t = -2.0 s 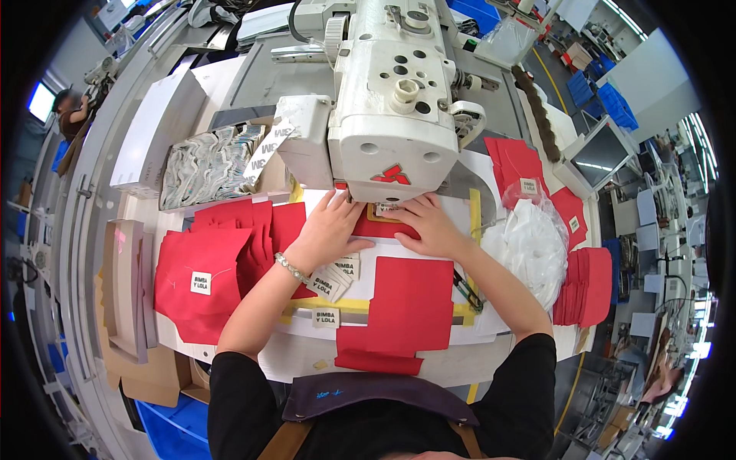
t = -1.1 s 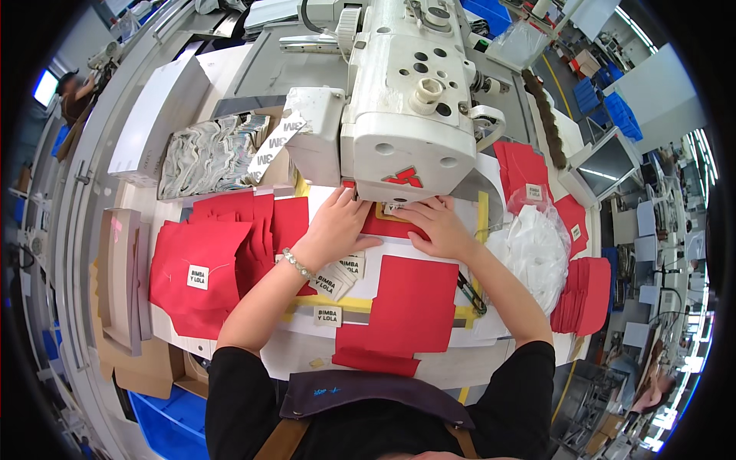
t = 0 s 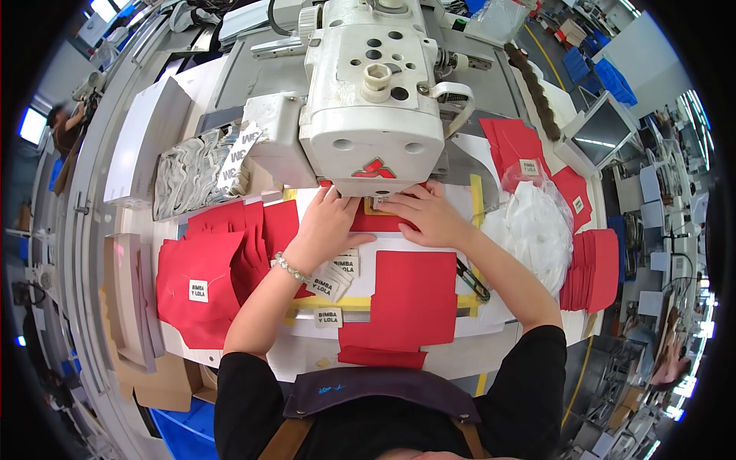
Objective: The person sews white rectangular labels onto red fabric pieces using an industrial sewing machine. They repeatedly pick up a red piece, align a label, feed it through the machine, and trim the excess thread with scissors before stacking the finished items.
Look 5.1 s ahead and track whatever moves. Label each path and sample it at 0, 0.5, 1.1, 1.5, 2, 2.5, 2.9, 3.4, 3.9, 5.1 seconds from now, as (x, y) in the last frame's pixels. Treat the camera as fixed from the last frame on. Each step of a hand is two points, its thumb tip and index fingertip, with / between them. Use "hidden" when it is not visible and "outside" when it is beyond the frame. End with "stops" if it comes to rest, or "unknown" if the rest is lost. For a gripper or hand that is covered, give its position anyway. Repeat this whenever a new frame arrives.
red fabric piece with white label: (377, 213) (370, 201) (373, 200) (368, 204) (364, 206) (370, 210) (372, 214) (371, 215) (370, 215) (363, 202)
left hand: (372, 236)/(358, 189) (367, 220)/(356, 186) (370, 222)/(353, 185) (354, 229)/(340, 189) (339, 219)/(339, 191) (350, 216)/(361, 205) (356, 214)/(373, 205) (349, 219)/(358, 206) (352, 217)/(367, 205) (341, 203)/(352, 196)
right hand: (403, 226)/(382, 207) (402, 208)/(384, 191) (408, 210)/(395, 198) (400, 222)/(383, 210) (395, 227)/(379, 213) (395, 228)/(386, 214) (395, 227)/(388, 213) (395, 226)/(387, 215) (394, 226)/(385, 215) (393, 217)/(388, 208)

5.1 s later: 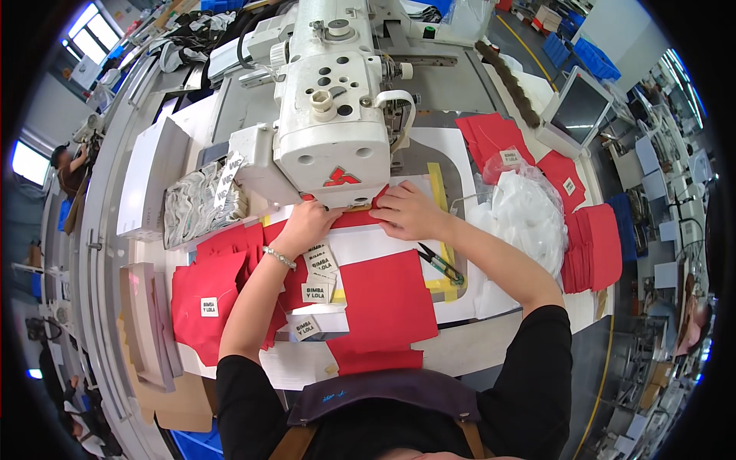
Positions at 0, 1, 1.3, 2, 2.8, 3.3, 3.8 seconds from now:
red fabric piece with white label: (354, 214) (372, 211) (371, 209) (362, 242) (356, 250) (322, 264) (315, 276)
green and black thread snips: (442, 266) (442, 266) (442, 266) (452, 265) (462, 265) (411, 247) hidden
left hand: (334, 217)/(344, 210) (349, 238)/(348, 224) (356, 239)/(354, 232) (336, 288)/(339, 277) (326, 297)/(332, 284) (319, 313)/(324, 304) (320, 332)/(326, 323)
right hand: (384, 225)/(377, 216) (412, 223)/(412, 222) (413, 219)/(413, 218) (417, 282)/(407, 275) (466, 272)/(470, 266) (412, 254)/(405, 232) (370, 243)/(360, 231)

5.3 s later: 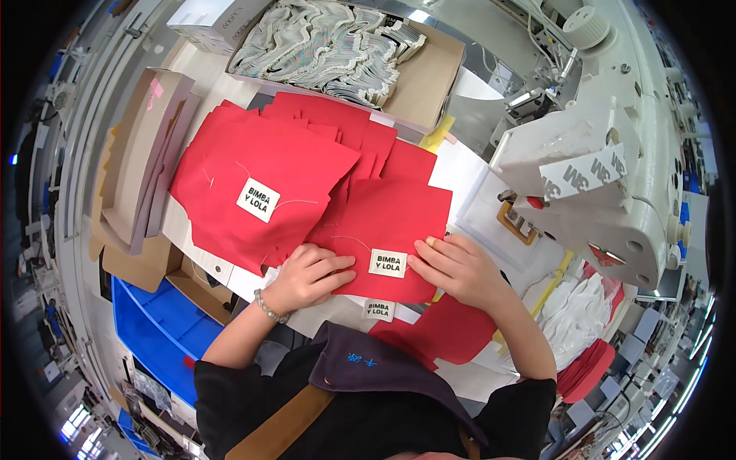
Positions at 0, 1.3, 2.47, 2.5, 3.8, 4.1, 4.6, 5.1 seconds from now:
red fabric piece with white label: (385, 239) (387, 242) (388, 246) (388, 246) (385, 235) (385, 234) (384, 225) (403, 186)
left hand: (329, 281)/(350, 273) (331, 281)/(346, 273) (331, 282)/(345, 275) (331, 282)/(345, 275) (327, 277)/(343, 269) (326, 275)/(344, 269) (344, 258)/(358, 254) (373, 172)/(369, 170)
right hand: (434, 271)/(417, 258) (432, 271)/(412, 259) (432, 274)/(411, 266) (433, 274)/(411, 265) (428, 267)/(414, 259) (428, 265)/(420, 260) (454, 278)/(448, 273) (442, 257)/(454, 224)

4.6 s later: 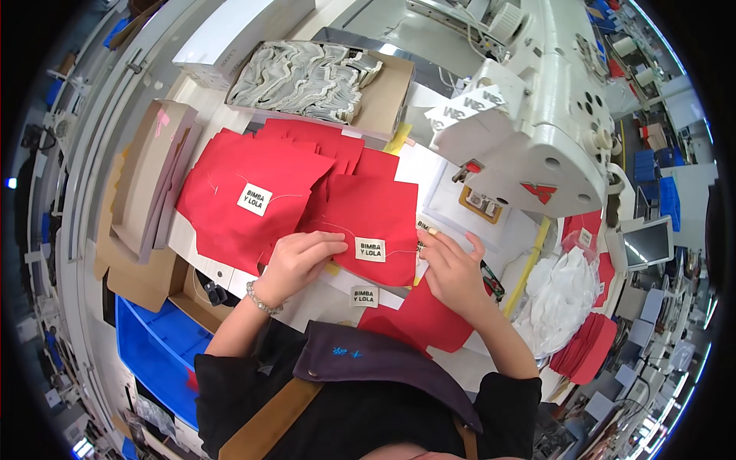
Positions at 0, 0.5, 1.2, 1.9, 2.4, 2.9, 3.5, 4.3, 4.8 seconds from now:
red fabric piece with white label: (366, 228) (379, 190) (227, 201) (234, 199) stops
thin white backing patch: hidden hidden hidden hidden hidden (558, 303) (477, 258) (477, 202) (477, 203)
left hand: (331, 253)/(341, 245) (347, 173)/(344, 172) (188, 205)/(179, 184) (369, 214)/(385, 190) (415, 240)/(437, 224) (420, 247)/(441, 232) (463, 248)/(461, 248) (441, 242)/(466, 215) (436, 229)/(455, 202)
right hand: (433, 265)/(425, 260) (416, 244)/(425, 216) (474, 292)/(478, 276) (531, 296)/(537, 290) (532, 282)/(533, 284) (547, 295)/(550, 296) (479, 271)/(480, 264) (477, 244)/(482, 223) (476, 244)/(479, 220)

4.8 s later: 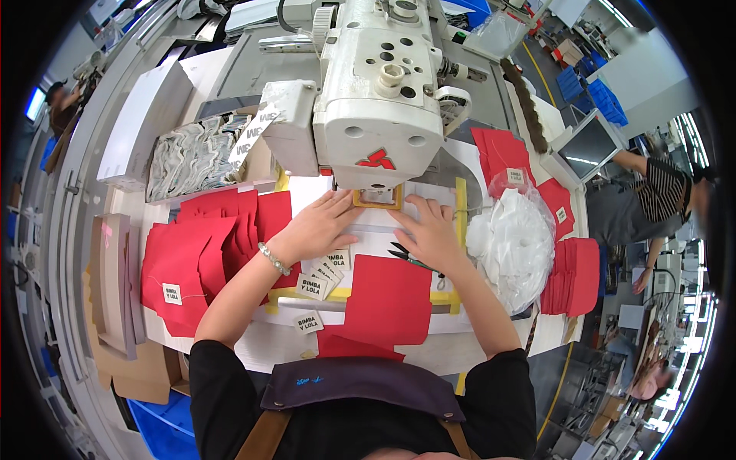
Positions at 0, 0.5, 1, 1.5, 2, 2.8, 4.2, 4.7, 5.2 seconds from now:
red fabric piece: (390, 299) (390, 299) (390, 299) (390, 299) (391, 300) (421, 270) (377, 202) stops
green and black thread snips: (408, 255) (408, 255) (408, 255) (413, 254) (457, 258) (466, 268) stops
left hand: (354, 238)/(361, 206) (371, 249)/(379, 221) (388, 241)/(388, 199) (381, 227)/(390, 200) (398, 271)/(396, 270) (415, 273)/(424, 248) (337, 227)/(345, 211) (335, 233)/(333, 213) (334, 238)/(330, 222)
right hand: (399, 234)/(392, 212) (396, 231)/(392, 211) (395, 230)/(394, 211) (414, 258)/(418, 235) (458, 274)/(462, 262) (435, 294)/(437, 264) (412, 219)/(407, 207) (408, 225)/(402, 213) (408, 229)/(403, 218)

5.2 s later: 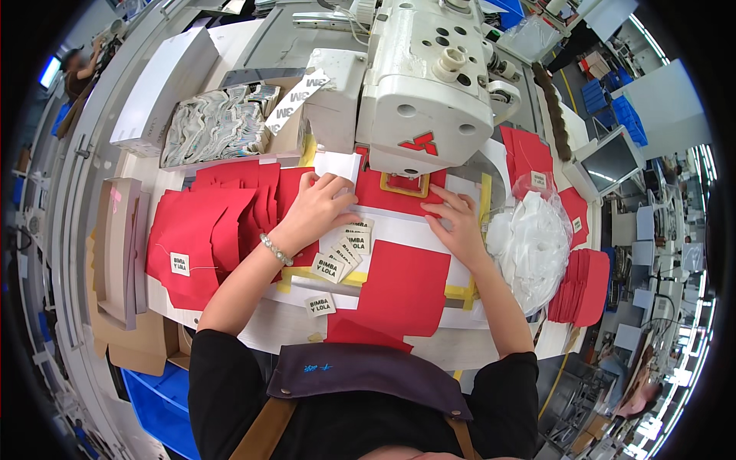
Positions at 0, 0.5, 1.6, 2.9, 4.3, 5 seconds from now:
white BIMBA Y LOLA label: (327, 268) (327, 268) (327, 268) (383, 228) (405, 182) (406, 182)
left hand: (355, 220)/(352, 204) (353, 223)/(351, 206) (353, 223)/(347, 208) (379, 223)/(376, 216) (404, 231)/(399, 186) (397, 224)/(396, 185)
right hand: (429, 220)/(425, 208) (434, 224)/(433, 212) (446, 235)/(436, 219) (391, 226)/(393, 216) (411, 174)/(412, 164) (418, 206)/(414, 191)

